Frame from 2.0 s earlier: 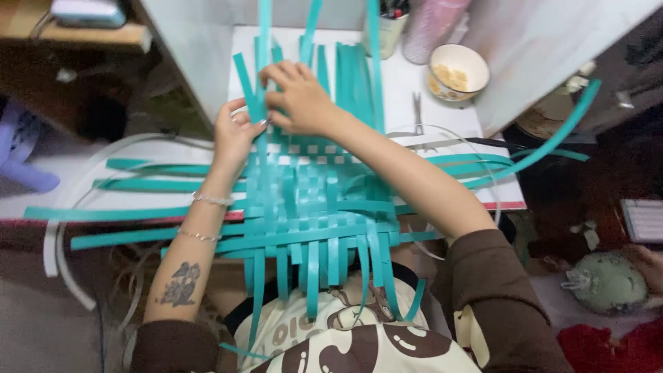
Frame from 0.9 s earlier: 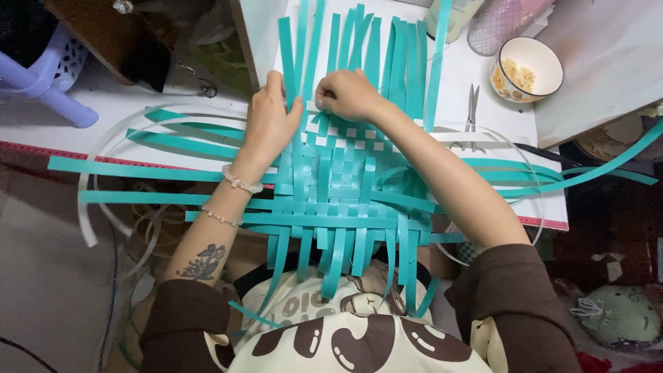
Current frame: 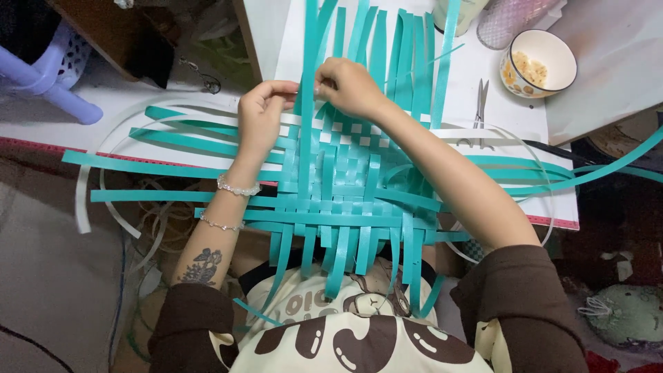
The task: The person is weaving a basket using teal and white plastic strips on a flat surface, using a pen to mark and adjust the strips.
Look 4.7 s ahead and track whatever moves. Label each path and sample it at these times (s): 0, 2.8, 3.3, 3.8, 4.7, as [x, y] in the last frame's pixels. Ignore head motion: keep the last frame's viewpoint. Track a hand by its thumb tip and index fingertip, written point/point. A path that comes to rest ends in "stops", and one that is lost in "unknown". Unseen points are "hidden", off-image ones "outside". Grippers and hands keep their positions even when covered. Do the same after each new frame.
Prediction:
long white plastic strip: [293, 102] [312, 101] [302, 101] [320, 104] [322, 104]
right hand: [313, 88]/[318, 92] [550, 124]/[541, 108] [546, 117]/[542, 101] [449, 97]/[444, 79] [436, 104]/[433, 107]

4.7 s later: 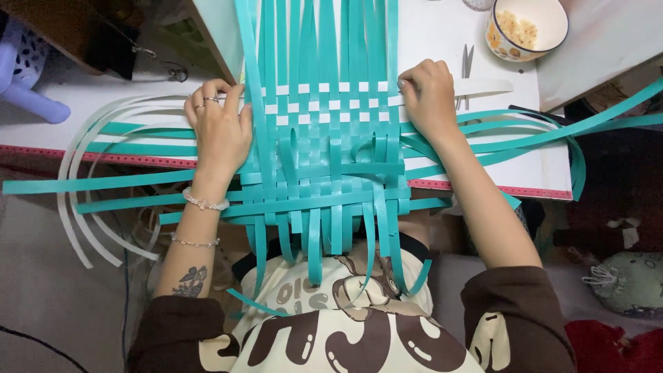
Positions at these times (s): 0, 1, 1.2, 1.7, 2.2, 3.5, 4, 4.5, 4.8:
teal and white woven basket panel: [326, 153] [322, 153] [321, 153] [319, 156] [336, 161] [347, 158] stops
long white plastic strip: [282, 90] [280, 94] [281, 93] [282, 97] [303, 106] [326, 108] [326, 108] [346, 110] [340, 108]
left hand: [247, 104]/[243, 86] [251, 113]/[241, 91] [252, 112]/[240, 90] [250, 110]/[242, 87] [279, 113]/[273, 94] [321, 122]/[305, 102] [319, 120]/[302, 101] [333, 114]/[340, 86] [356, 95]/[372, 70]
right hand: [404, 80]/[401, 83] [346, 96]/[338, 83] [347, 96]/[340, 92] [349, 105]/[344, 98] [369, 114]/[365, 106] stops

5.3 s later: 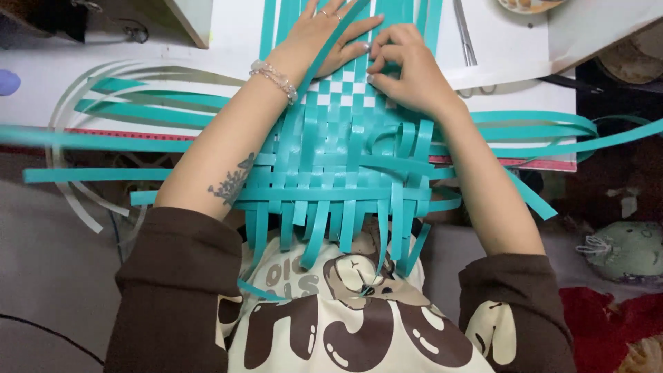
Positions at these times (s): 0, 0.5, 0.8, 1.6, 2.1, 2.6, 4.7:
small metal scissors: [468, 52] [465, 51] [463, 51] [450, 62] stops
black pen-like tweezers: [568, 85] [568, 85] [568, 85] [554, 87] [549, 100] [550, 96] [396, 77]
right hand: [368, 74]/[374, 78] [458, 26]/[456, 19] [462, 46]/[476, 55] [570, 92]/[563, 78] [553, 105]/[552, 91] [544, 101]/[538, 96] [374, 87]/[374, 87]

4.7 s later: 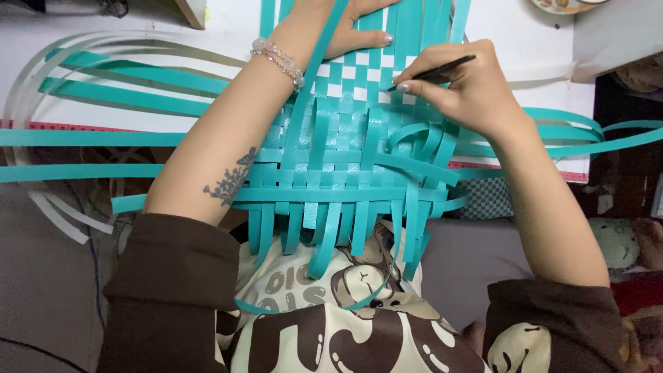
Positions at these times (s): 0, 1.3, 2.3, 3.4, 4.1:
black pen-like tweezers: [432, 73] [386, 81] [343, 69] [329, 52] [355, 53]
left hand: [389, 42]/outside [392, 45]/outside [358, 16]/outside [362, 33]/outside [361, 30]/outside
right hand: [397, 82]/[398, 82] [349, 87]/[350, 87] [308, 82]/[309, 77] [295, 63]/[296, 64] [323, 59]/[324, 59]

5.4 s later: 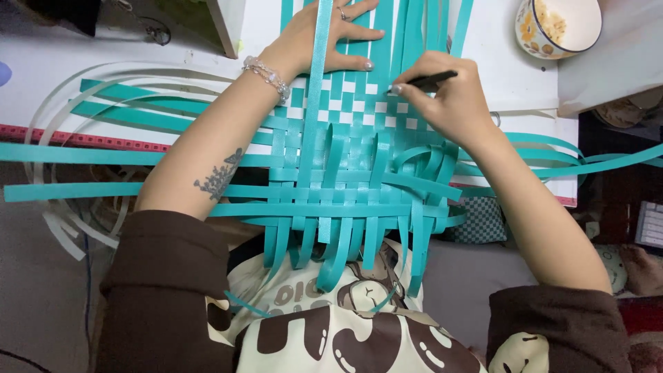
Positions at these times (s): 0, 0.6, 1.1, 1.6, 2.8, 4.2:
black pen-like tweezers: [423, 82] [445, 88] [440, 112] [458, 81] [434, 81] [379, 90]
left hand: [371, 68]/[379, 32] [371, 64]/[379, 31] [371, 61]/[378, 26] [370, 61]/[378, 27] [385, 66]/[405, 58] [386, 56]/[401, 55]
right hand: [393, 84]/[394, 86] [415, 88]/[412, 91] [412, 121]/[410, 122] [432, 79]/[432, 79] [407, 80]/[408, 79] [354, 91]/[353, 91]

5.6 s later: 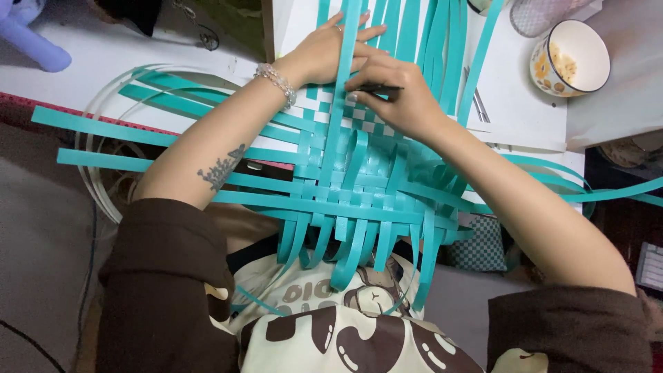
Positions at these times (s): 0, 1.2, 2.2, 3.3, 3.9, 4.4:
black pen-like tweezers: [375, 90] [479, 71] [337, 95] [339, 91] [571, 117] [516, 133]
left hand: [376, 57]/[388, 57] [302, 114]/[310, 75] [297, 147]/[296, 99] [294, 143]/[299, 99] [293, 143]/[305, 98] [450, 158]/[475, 145]
right hand: [347, 95]/[348, 88] [433, 59]/[437, 65] [312, 103]/[315, 104] [319, 101]/[318, 97] [531, 114]/[554, 105] [502, 132]/[504, 129]

